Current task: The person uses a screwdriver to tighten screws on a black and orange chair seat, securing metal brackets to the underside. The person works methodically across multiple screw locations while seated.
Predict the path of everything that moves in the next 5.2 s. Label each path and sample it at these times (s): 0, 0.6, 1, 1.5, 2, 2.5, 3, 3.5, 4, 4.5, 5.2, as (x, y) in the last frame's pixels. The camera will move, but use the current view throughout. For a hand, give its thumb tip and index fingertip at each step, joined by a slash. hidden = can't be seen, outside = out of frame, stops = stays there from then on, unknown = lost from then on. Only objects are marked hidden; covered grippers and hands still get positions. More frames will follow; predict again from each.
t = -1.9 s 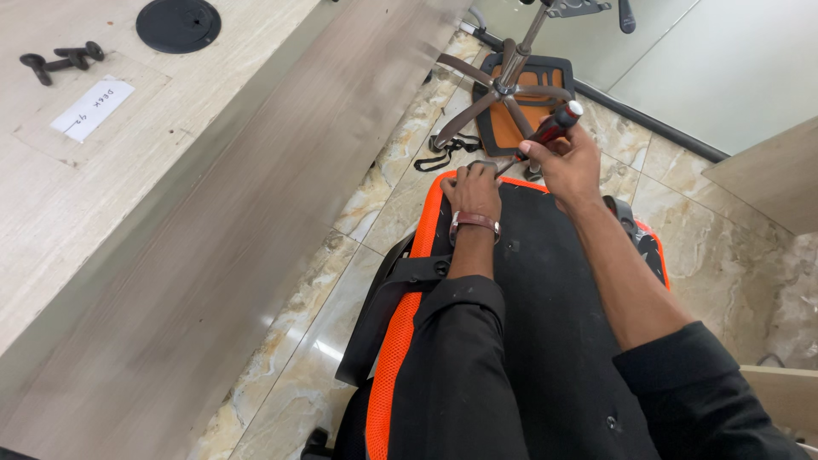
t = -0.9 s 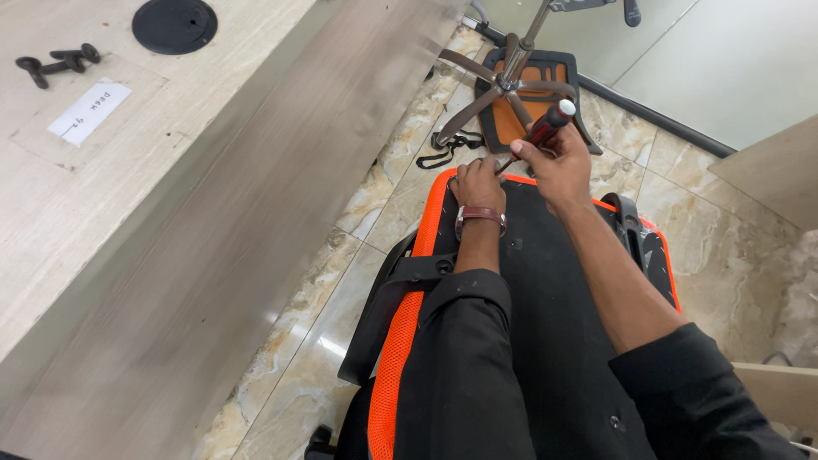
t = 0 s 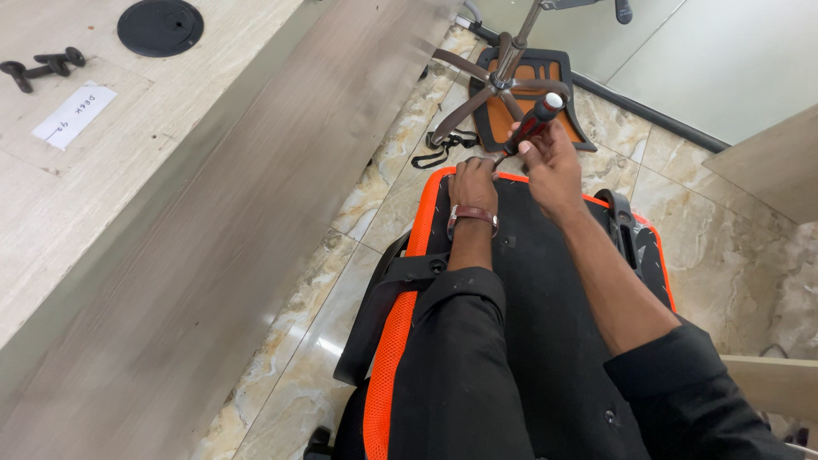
red and black screwdriver: (527, 129) (539, 127) (539, 128) (539, 130) (539, 130) (538, 127) (543, 133) (548, 136) (543, 133) stops
right hand: (519, 146)/(528, 113) (526, 143)/(538, 116) (526, 142)/(535, 117) (524, 146)/(532, 121) (520, 147)/(538, 126) (519, 148)/(538, 119) (517, 149)/(537, 126) (522, 148)/(539, 132) (520, 145)/(533, 131) (520, 144)/(534, 127) (530, 147)/(542, 114)

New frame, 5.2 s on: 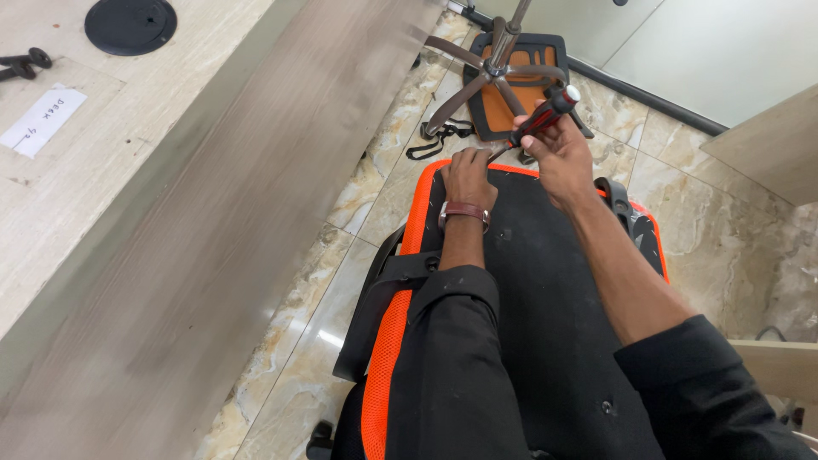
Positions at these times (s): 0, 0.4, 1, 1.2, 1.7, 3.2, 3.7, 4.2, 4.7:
left hand: (483, 181)/(490, 153) (484, 182)/(490, 149) (490, 159)/(490, 154) stops
right hand: (523, 140)/(535, 106) (519, 139)/(530, 108) (514, 136)/(518, 105) (502, 135)/(516, 114) (511, 132)/(523, 114) (528, 135)/(542, 126) (526, 137)/(548, 114) (526, 146)/(553, 114) (526, 145)/(548, 119)

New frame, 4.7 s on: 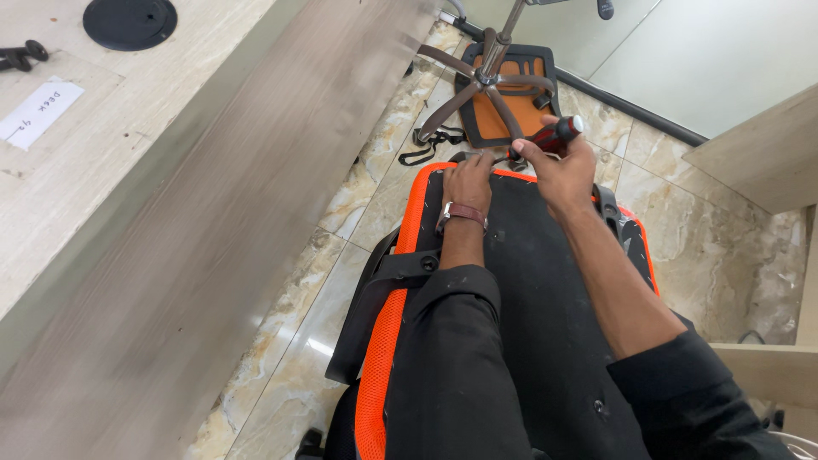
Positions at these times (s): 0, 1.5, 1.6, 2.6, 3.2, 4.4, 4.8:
left hand: (488, 168)/(490, 162) (480, 190)/(478, 159) (480, 189)/(477, 158) (484, 171)/(482, 163) (490, 191)/(486, 160) (489, 174)/(486, 168) (483, 175)/(482, 166)
right hand: (522, 151)/(544, 125) (524, 139)/(539, 109) (529, 138)/(542, 104) (532, 139)/(545, 107) (527, 135)/(541, 108) (530, 143)/(543, 122) (522, 142)/(538, 133)

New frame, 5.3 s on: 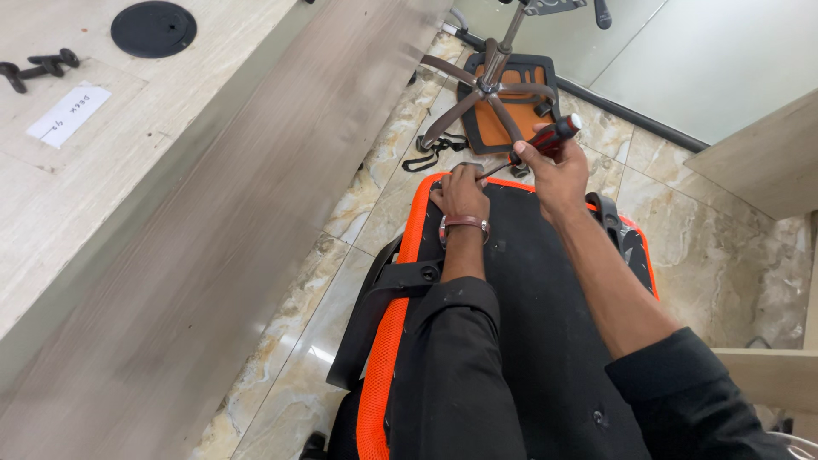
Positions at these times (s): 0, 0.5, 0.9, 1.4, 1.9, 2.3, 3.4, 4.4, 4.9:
right hand: (518, 149)/(535, 130) (520, 152)/(536, 128) (519, 151)/(532, 129) (522, 151)/(535, 138) (520, 153)/(535, 135) (531, 159)/(541, 126) (518, 163)/(531, 145) (523, 158)/(544, 128) (516, 157)/(531, 137)

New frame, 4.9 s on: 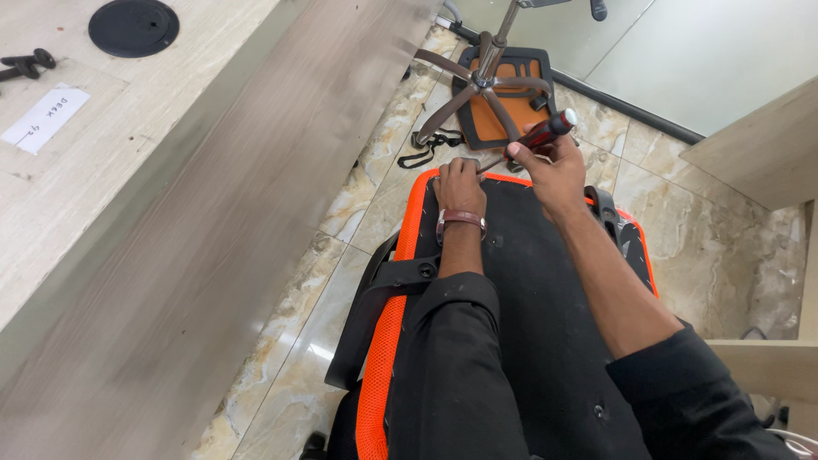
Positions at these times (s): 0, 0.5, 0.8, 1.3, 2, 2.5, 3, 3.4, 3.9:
red and black screwdriver: (532, 138) (534, 139) (535, 133) (537, 138) (537, 140) (552, 145) (578, 199) (578, 220) (576, 256)
left hand: (483, 175)/(478, 169) (477, 181)/(473, 169) (478, 180)/(476, 171) (473, 184)/(479, 170) (485, 183)/(472, 172) (486, 179)/(478, 173) (492, 209)/(512, 189) (490, 226)/(506, 207) (471, 237)/(474, 224)
right hand: (512, 152)/(528, 132) (513, 151)/(527, 137) (523, 148)/(533, 120) (522, 153)/(543, 112) (525, 154)/(541, 128) (538, 150)/(565, 129) (567, 199)/(599, 188) (567, 224)/(613, 205) (560, 256)/(613, 239)

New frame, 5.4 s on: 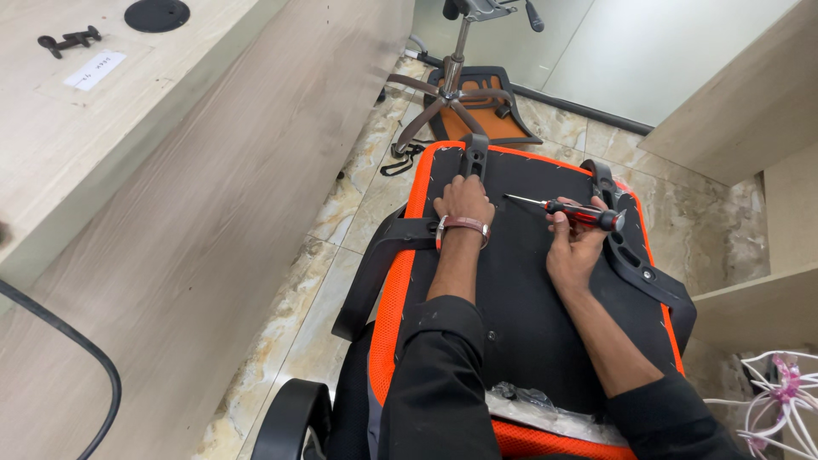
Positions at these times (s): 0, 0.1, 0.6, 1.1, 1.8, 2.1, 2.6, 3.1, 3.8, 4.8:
red and black screwdriver: (570, 211) (570, 211) (569, 208) (567, 209) (565, 209) (564, 194) (558, 182) (560, 175) (555, 158) (549, 153)
left hand: (486, 202)/(482, 193) (486, 201)/(481, 193) (489, 205)/(481, 196) (488, 203)/(479, 196) (498, 197)/(497, 190) stops
right hand: (558, 214)/(592, 198) (559, 215)/(592, 199) (558, 212)/(588, 195) (555, 211)/(584, 196) (552, 212)/(579, 198) (556, 198)/(581, 178) (550, 187)/(575, 164) (548, 185)/(573, 152) (537, 167)/(568, 137) (525, 163)/(534, 141)

